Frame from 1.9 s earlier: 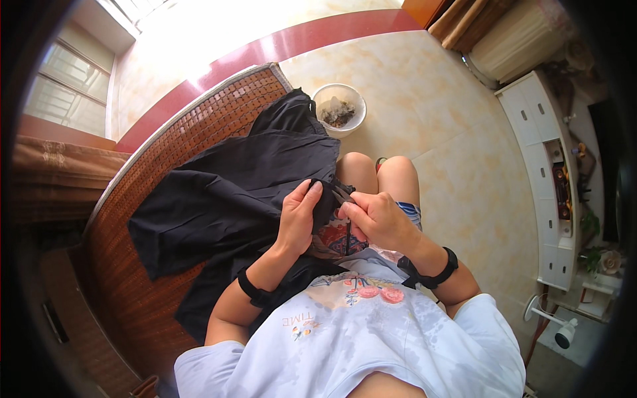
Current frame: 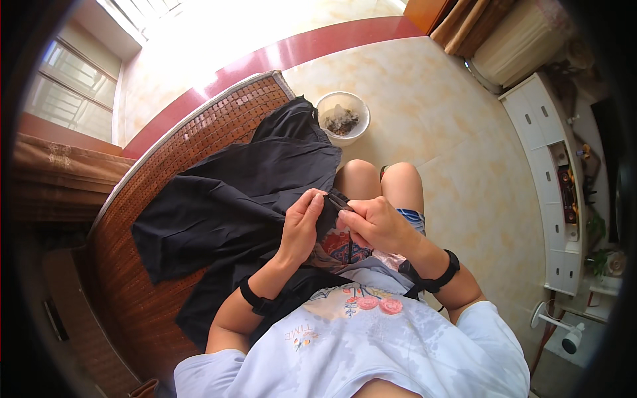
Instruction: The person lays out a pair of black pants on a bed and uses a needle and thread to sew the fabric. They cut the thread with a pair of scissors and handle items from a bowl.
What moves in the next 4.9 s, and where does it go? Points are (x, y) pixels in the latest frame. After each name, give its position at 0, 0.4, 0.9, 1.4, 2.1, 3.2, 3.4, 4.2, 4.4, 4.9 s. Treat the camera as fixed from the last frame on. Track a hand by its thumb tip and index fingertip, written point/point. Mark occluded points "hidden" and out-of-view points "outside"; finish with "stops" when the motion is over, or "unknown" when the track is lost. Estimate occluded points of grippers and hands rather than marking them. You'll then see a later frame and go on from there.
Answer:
small black thread snips: (341, 204) (365, 183) (359, 184) (339, 204) (340, 207) (364, 173) (343, 208) stops
right hand: (344, 211)/(346, 226) (349, 179)/(349, 169) (357, 190)/(352, 196) (344, 210)/(345, 221) (343, 215)/(347, 227) (353, 180)/(353, 180) (349, 213)/(348, 225) (346, 218)/(350, 230) stops

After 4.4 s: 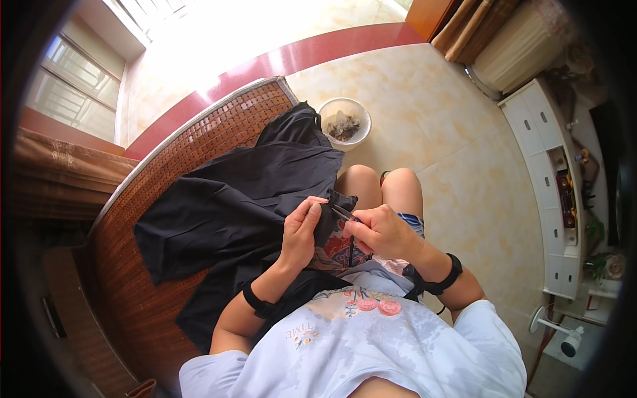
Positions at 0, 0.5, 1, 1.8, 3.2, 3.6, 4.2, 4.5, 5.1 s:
small black thread snips: (345, 213) (344, 211) (379, 175) (370, 175) (343, 208) (352, 195) (344, 215) (344, 211) (362, 185)
left hand: (316, 201)/(329, 203) (319, 203)/(330, 205) (338, 217)/(343, 222) (319, 200)/(325, 207) (316, 197)/(327, 198) (316, 204)/(326, 203) (320, 208)/(328, 208) (321, 207)/(329, 207) (325, 213)/(326, 218)
right hand: (349, 222)/(353, 234) (347, 219)/(351, 233) (363, 182)/(356, 188) (357, 185)/(358, 184) (344, 216)/(345, 232) (352, 201)/(350, 217) (345, 223)/(348, 238) (343, 218)/(346, 234) (345, 196)/(340, 185)

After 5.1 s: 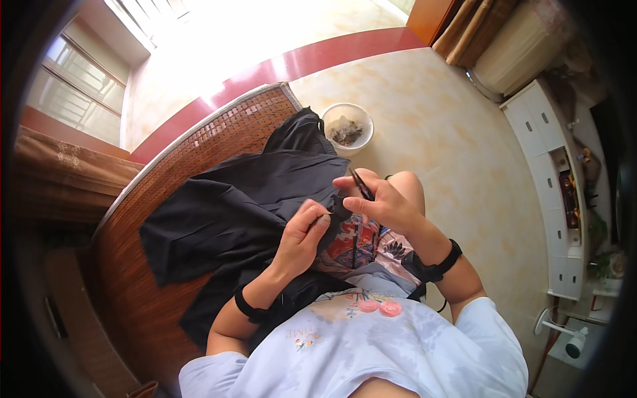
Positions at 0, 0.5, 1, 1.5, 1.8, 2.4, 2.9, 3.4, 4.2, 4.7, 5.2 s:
small black thread snips: (361, 186) (361, 188) (343, 216) (355, 193) (340, 215) (339, 214) (378, 180) (353, 190) (335, 215) (341, 213) (336, 220)
left hand: (326, 214)/(327, 219) (323, 215)/(327, 219) (314, 204)/(325, 200) (318, 209)/(329, 210) (312, 204)/(323, 207) (314, 205)/(326, 205) (322, 214)/(327, 215) (321, 218)/(322, 223) (317, 212)/(321, 213) (311, 211)/(319, 209) (312, 210)/(320, 213)
right hand: (345, 197)/(340, 187) (344, 197)/(348, 197) (343, 223)/(342, 238) (348, 199)/(346, 215) (341, 224)/(344, 238) (340, 221)/(344, 237) (357, 184)/(357, 177) (336, 203)/(342, 204) (338, 222)/(344, 234) (341, 218)/(342, 232) (339, 228)/(343, 240)

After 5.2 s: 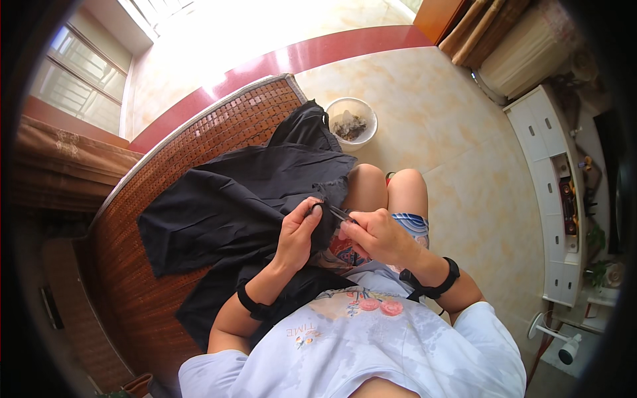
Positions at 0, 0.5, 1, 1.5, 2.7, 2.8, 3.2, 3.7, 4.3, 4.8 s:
small black thread snips: (343, 216) (344, 212) (353, 191) (369, 182) (342, 210) (344, 211) (341, 210) (346, 191) (343, 214) (355, 188)
left hand: (319, 204)/(326, 208) (325, 204)/(331, 211) (327, 221)/(325, 221) (325, 205)/(326, 206) (321, 204)/(325, 203) (319, 204)/(324, 203) (321, 208)/(325, 203) (340, 221)/(346, 219) (317, 203)/(324, 202) (329, 217)/(328, 213)
right hand: (346, 224)/(349, 236) (346, 220)/(349, 230) (337, 204)/(331, 194) (347, 191)/(355, 187) (345, 219)/(349, 226) (347, 217)/(350, 227) (345, 217)/(351, 227) (346, 195)/(347, 207) (345, 222)/(347, 230) (338, 201)/(333, 182)

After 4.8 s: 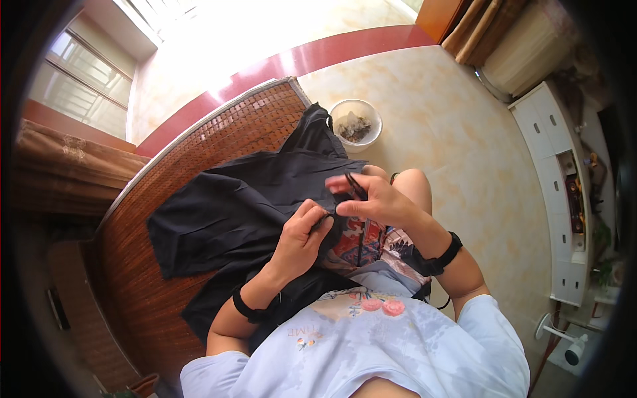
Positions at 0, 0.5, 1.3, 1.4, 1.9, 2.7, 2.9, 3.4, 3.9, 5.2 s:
small black thread snips: (356, 189) (371, 183) (340, 216) (339, 214) (354, 187) (349, 201) (363, 190) (370, 182) (345, 218) (337, 220)
left hand: (330, 217)/(330, 214) (322, 205)/(325, 202) (318, 211)/(322, 203) (320, 211)/(323, 203) (328, 218)/(326, 217) (328, 237)/(326, 230) (331, 229)/(330, 228) (324, 215)/(325, 211) (327, 215)/(326, 213) (317, 214)/(316, 211)
right hand: (340, 201)/(335, 183) (355, 186)/(358, 171) (344, 221)/(348, 231) (344, 220)/(349, 231) (345, 190)/(341, 176) (341, 223)/(336, 210) (341, 210)/(346, 203) (365, 190)/(360, 194) (346, 226)/(357, 232) (341, 230)/(354, 234)

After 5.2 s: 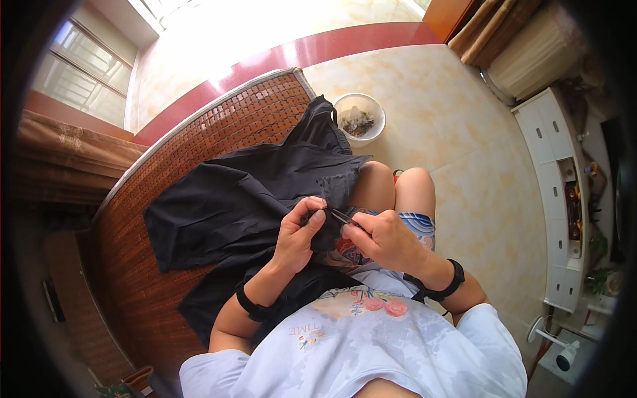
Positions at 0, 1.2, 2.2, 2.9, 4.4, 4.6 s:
small black thread snips: (343, 218) (368, 176) (343, 210) (342, 219) (385, 203) hidden
left hand: (323, 211)/(322, 208) (319, 202)/(322, 203) (325, 207)/(330, 207) (325, 216)/(326, 215) (324, 222)/(322, 220) (335, 228)/(334, 219)
right hand: (347, 229)/(360, 233) (363, 188)/(360, 178) (348, 215)/(349, 224) (351, 228)/(359, 232) (367, 209)/(367, 195) (339, 220)/(332, 186)

